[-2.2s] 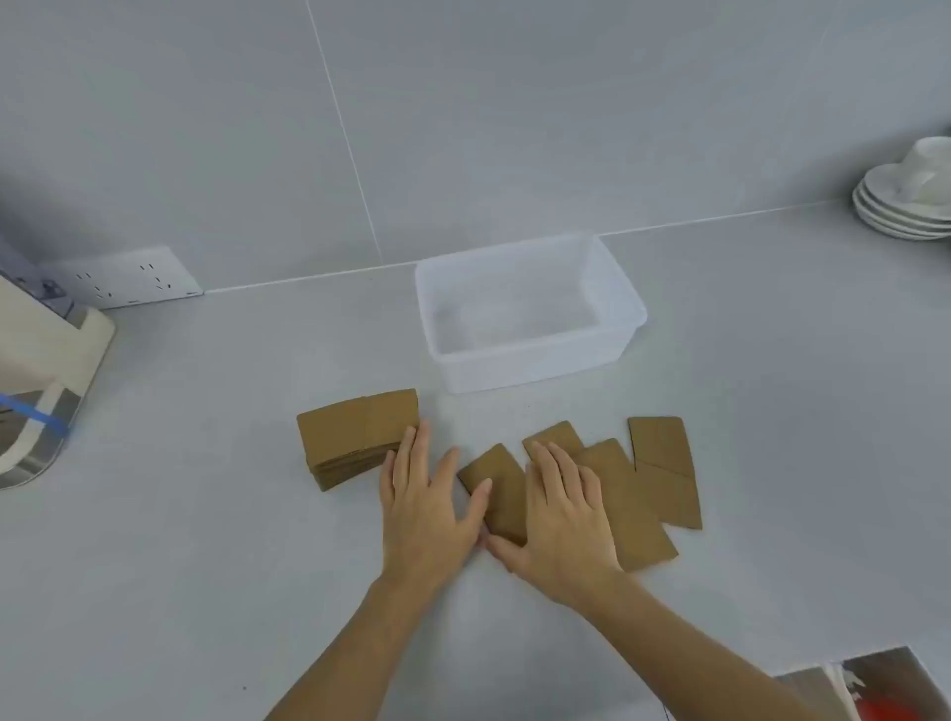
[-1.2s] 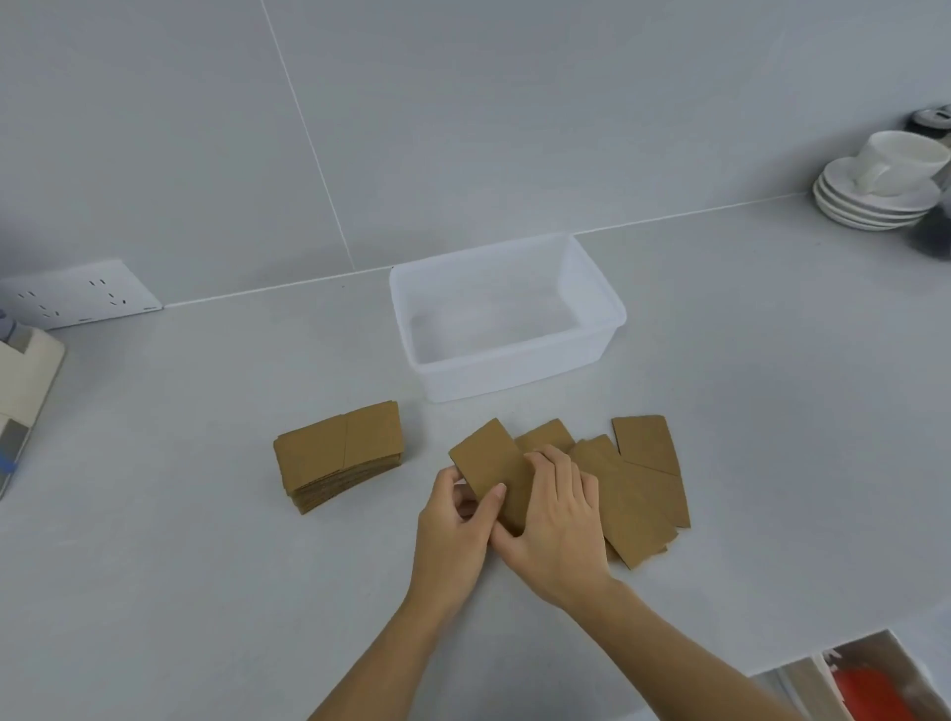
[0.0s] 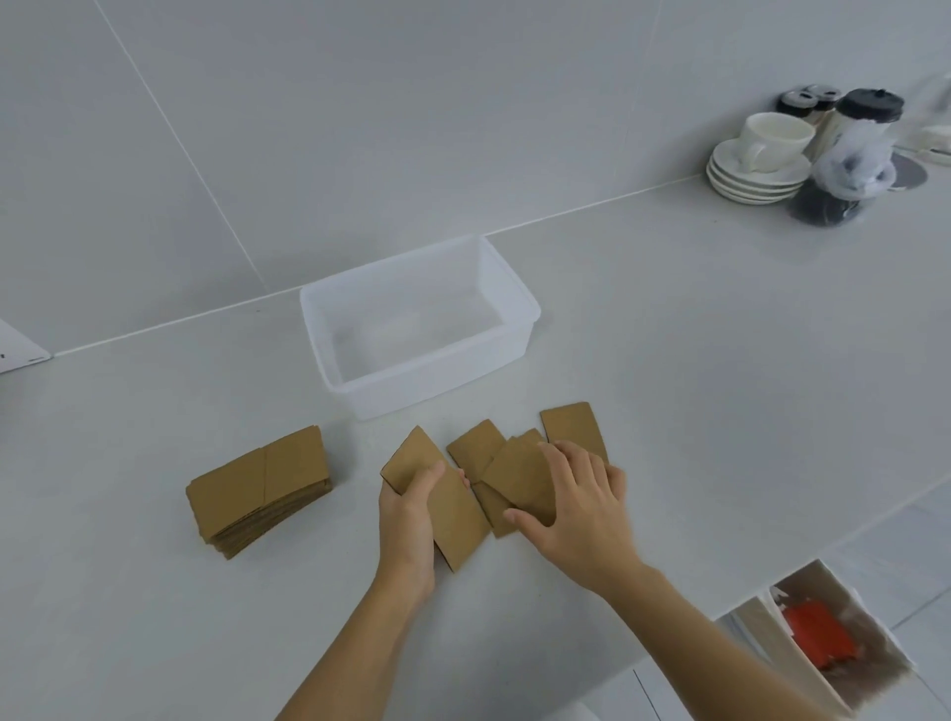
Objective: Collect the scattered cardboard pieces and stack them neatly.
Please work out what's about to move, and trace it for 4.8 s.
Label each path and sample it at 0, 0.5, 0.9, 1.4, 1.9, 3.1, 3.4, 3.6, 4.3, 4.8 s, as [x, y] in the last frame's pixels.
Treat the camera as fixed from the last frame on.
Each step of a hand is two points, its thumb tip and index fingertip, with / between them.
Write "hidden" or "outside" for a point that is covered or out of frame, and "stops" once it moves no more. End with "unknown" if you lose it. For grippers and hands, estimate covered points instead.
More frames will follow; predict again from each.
brown cardboard sleeve: [438, 498] [444, 501] [449, 500] [408, 472] [411, 500] [435, 504] [417, 490] [415, 497] [394, 518] [393, 517]
brown cardboard sleeve: [529, 476] [530, 471] [484, 455] [454, 485] hidden hidden hidden hidden hidden hidden
brown cardboard sleeve: hidden hidden hidden [561, 490] [542, 472] [475, 452] [424, 480] [419, 490] hidden hidden
left hand: [445, 459]/[454, 464] [453, 450]/[456, 455] [459, 446]/[459, 440] [444, 462]/[464, 453] [406, 462]/[417, 452] [431, 450]/[452, 449] [438, 468]/[451, 461] [425, 474]/[439, 468] [384, 478]/[387, 455] [387, 479]/[392, 459]
right hand: [505, 511]/[539, 461] [520, 510]/[545, 462] [466, 479]/[496, 413] [434, 522]/[450, 443] [511, 476]/[556, 441] [463, 475]/[498, 420] [424, 524]/[446, 451] [416, 533]/[437, 464] [480, 483]/[529, 451] [484, 483]/[522, 459]

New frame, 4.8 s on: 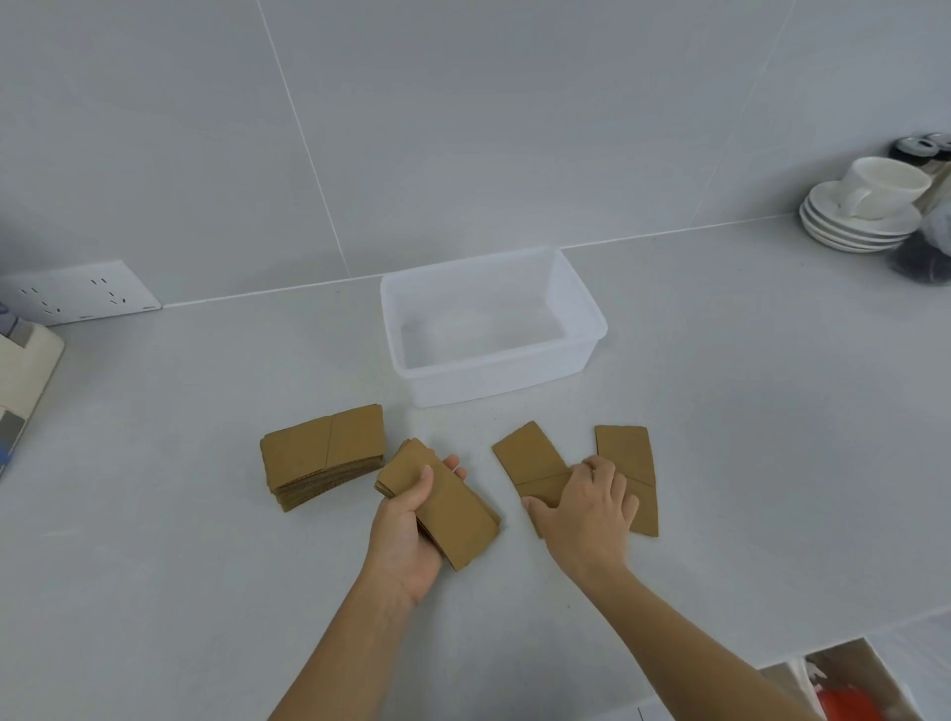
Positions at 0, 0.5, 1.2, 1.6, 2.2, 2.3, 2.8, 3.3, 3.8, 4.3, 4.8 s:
brown cardboard sleeve: [438, 502] [438, 497] [455, 493] [484, 494] [513, 491] [513, 490] [495, 489] [458, 488] [442, 483] [420, 451] [387, 441]
brown cardboard sleeve: [536, 470] [513, 452] [462, 484] hidden hidden hidden hidden hidden hidden hidden hidden
brown cardboard sleeve: [629, 477] [629, 477] [629, 477] [629, 477] [632, 468] [633, 468] [592, 451] [492, 456] [446, 476] hidden hidden
left hand: [438, 465]/[444, 448] [439, 460]/[444, 449] [468, 457]/[485, 458] [498, 460]/[500, 448] [533, 461]/[533, 447] [534, 461]/[532, 447] [512, 457]/[513, 447] [464, 439]/[482, 437] [458, 450]/[469, 443] [410, 421]/[428, 406] [365, 429]/[367, 409]
right hand: [528, 488]/[568, 471] [534, 461]/[541, 440] [479, 485]/[486, 463] [542, 467]/[557, 454] [600, 481]/[670, 470] [600, 482]/[664, 478] [603, 455]/[614, 440] [504, 457]/[513, 438] [467, 475]/[476, 460] [449, 464]/[457, 447] [425, 453]/[430, 434]

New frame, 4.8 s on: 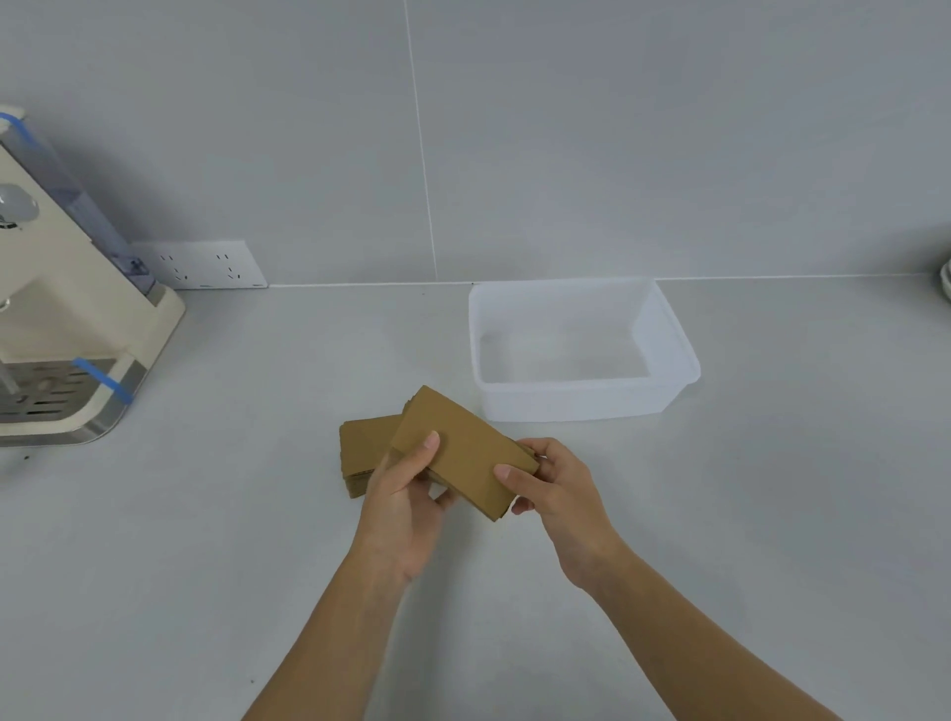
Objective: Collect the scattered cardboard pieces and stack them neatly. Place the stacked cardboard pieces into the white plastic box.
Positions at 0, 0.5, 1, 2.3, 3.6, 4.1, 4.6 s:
stack of brown cardboard sleeves: [371, 449] [371, 449] hidden [409, 460] [404, 465] [410, 486] [415, 499]
brown cardboard sleeve: [462, 452] [428, 445] [412, 446] [394, 432] hidden hidden hidden
left hand: [444, 437]/[446, 417] [407, 453]/[371, 398] [395, 459]/[370, 404] [375, 441]/[354, 431] [382, 478]/[376, 450] [386, 531]/[366, 450] [378, 499]/[357, 448]
right hand: [496, 471]/[504, 453] [462, 447]/[474, 417] [450, 434]/[468, 404] [423, 411]/[462, 408] [413, 433]/[427, 438] [419, 499]/[425, 439] [410, 534]/[440, 439]

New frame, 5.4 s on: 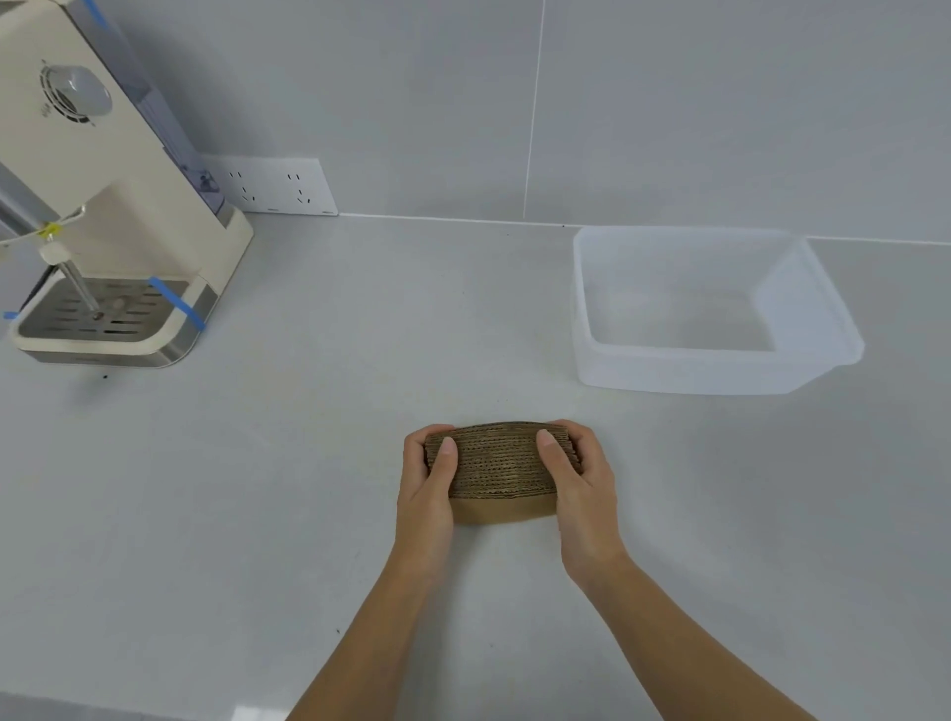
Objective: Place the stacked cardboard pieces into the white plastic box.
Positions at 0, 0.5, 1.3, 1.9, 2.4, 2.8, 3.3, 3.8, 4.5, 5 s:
stack of brown cardboard sleeves: [501, 470] [502, 471] [508, 473] [500, 469] [516, 427] [611, 340] [734, 234] [702, 260] [671, 282] [668, 284]
left hand: [452, 436]/[463, 428] [478, 438]/[463, 421] [489, 517]/[452, 428] [484, 518]/[460, 433] [504, 476]/[473, 385] [602, 375]/[565, 284] [715, 246]/[679, 204] [717, 248]/[665, 256] [666, 271]/[635, 278] [663, 272]/[643, 279]
right hand: [539, 431]/[535, 425] [543, 431]/[539, 426] [534, 528]/[539, 426] [541, 527]/[543, 423] [556, 471]/[557, 391] [660, 384]/[649, 307] [788, 252]/[769, 212] [741, 257]/[725, 265] [708, 273]/[694, 287] [704, 274]/[696, 286]

